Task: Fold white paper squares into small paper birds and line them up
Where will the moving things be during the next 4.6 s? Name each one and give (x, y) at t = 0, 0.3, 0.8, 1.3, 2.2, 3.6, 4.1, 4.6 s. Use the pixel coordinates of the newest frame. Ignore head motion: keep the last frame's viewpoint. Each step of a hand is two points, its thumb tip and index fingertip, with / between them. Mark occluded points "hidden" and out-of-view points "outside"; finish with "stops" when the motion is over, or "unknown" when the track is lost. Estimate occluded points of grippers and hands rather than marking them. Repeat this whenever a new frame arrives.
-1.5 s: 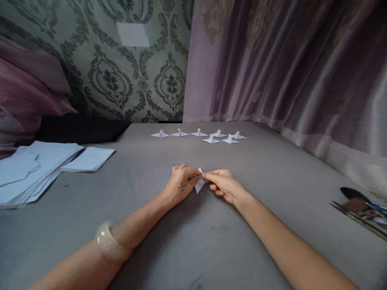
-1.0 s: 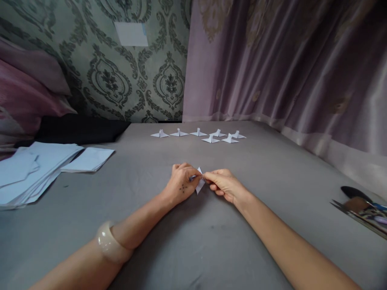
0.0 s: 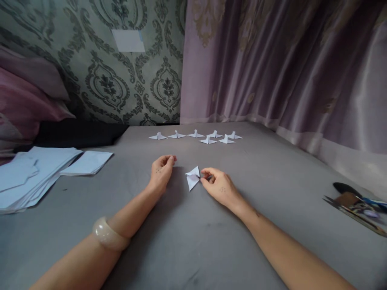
small white paper bird: (193, 178) (192, 178) (187, 167) (186, 141) stops
right hand: (203, 179)/(201, 174) (197, 179)/(198, 174) (192, 167)/(192, 169) (190, 142)/(191, 143) (187, 145)/(190, 143) (200, 177)/(194, 176) (198, 175)/(193, 175) (197, 175)/(193, 175)

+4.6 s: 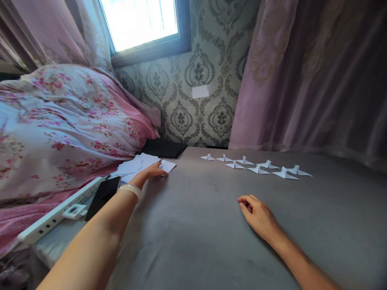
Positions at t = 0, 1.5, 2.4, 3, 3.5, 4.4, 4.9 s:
white paper square: (167, 166) (168, 166) (209, 171) (234, 205) (227, 211) (238, 204) (237, 204)
left hand: (167, 170)/(164, 165) (165, 167)/(162, 164) (206, 172)/(210, 173) (232, 203)/(235, 201) (227, 208)/(233, 208) (228, 203)/(225, 211) (227, 202)/(222, 205)
right hand: (242, 203)/(237, 203) (242, 203)/(237, 203) (244, 195)/(234, 197) (241, 202)/(241, 212) (252, 222)/(234, 201) (247, 208)/(251, 218) (252, 207)/(258, 218)

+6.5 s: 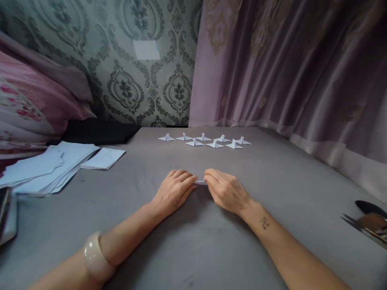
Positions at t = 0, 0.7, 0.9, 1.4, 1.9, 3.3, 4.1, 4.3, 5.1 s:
white paper square: (200, 182) (195, 174) (198, 176) (198, 181) (199, 181) (194, 179) (196, 179) (197, 180) (193, 180)
left hand: (196, 186)/(199, 181) (193, 177)/(196, 175) (192, 180)/(198, 179) (188, 185)/(192, 183) (197, 194)/(200, 184) (188, 181)/(188, 187) (190, 184)/(196, 184) (193, 189)/(198, 186) (184, 197)/(187, 198)
right hand: (210, 181)/(204, 183) (203, 182)/(196, 181) (200, 181)/(200, 183) (200, 184)/(206, 187) (208, 184)/(198, 179) (202, 178)/(201, 182) (208, 178)/(206, 178) (211, 180)/(201, 175) (197, 192)/(192, 182)

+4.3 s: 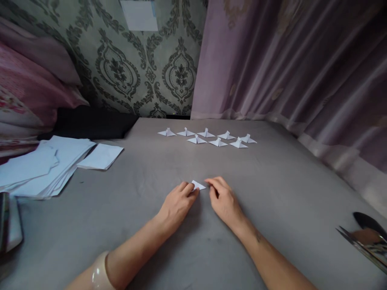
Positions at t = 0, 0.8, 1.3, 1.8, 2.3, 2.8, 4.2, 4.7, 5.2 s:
white paper square: (198, 186) (194, 186) (194, 187) (198, 183) (201, 194) (201, 197) (202, 197) (199, 196) (201, 194)
left hand: (194, 197)/(199, 192) (184, 203)/(187, 203) (189, 192)/(188, 189) (188, 187)/(191, 188) (189, 193)/(196, 193) (191, 194)/(197, 196) (197, 204)/(202, 193) (202, 194)/(198, 195) (197, 191)/(199, 192)
right hand: (212, 188)/(203, 182) (198, 202)/(193, 189) (201, 193)/(199, 194) (211, 186)/(208, 181) (207, 190)/(202, 189) (206, 192)/(201, 191) (204, 193)/(203, 191) (203, 193)/(202, 194) (208, 189)/(208, 192)

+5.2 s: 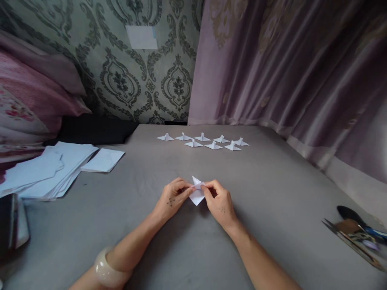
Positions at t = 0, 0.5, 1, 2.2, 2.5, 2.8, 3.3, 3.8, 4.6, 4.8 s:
white paper square: (197, 191) (197, 186) (195, 186) (193, 180) (193, 180) (193, 180) (193, 180) (192, 179) (194, 181) (197, 181)
left hand: (194, 188)/(195, 190) (187, 180)/(187, 189) (181, 186)/(178, 187) (194, 191)/(193, 193) (192, 188)/(191, 188) (192, 188)/(189, 179) (189, 186)/(187, 178) (180, 188)/(185, 184) (186, 182)/(188, 179) (188, 185)/(192, 181)
right hand: (204, 186)/(204, 189) (207, 183)/(209, 180) (210, 185)/(207, 181) (205, 193)/(203, 195) (205, 191)/(204, 194) (205, 192)/(201, 193) (205, 203)/(199, 200) (196, 201)/(194, 191) stops

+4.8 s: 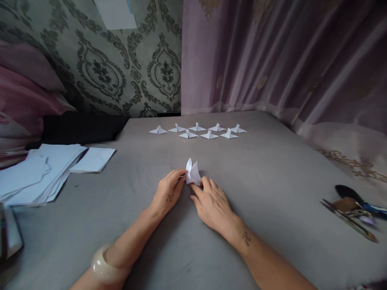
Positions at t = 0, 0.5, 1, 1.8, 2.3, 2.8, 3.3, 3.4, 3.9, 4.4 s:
left hand: (184, 178)/(188, 173) (185, 183)/(191, 180) (185, 188)/(195, 185) (180, 190)/(196, 184) (181, 189)/(192, 184) (184, 187)/(193, 183) (182, 181)/(187, 173) (182, 181)/(186, 171) (183, 180)/(186, 169) (182, 179)/(185, 174)
right hand: (194, 196)/(191, 186) (195, 197)/(193, 189) (207, 185)/(201, 184) (206, 194)/(196, 193) (208, 193)/(202, 196) (205, 193)/(199, 192) (205, 188)/(198, 188) (206, 187)/(202, 190) (204, 183)/(200, 178) (197, 184)/(194, 180)

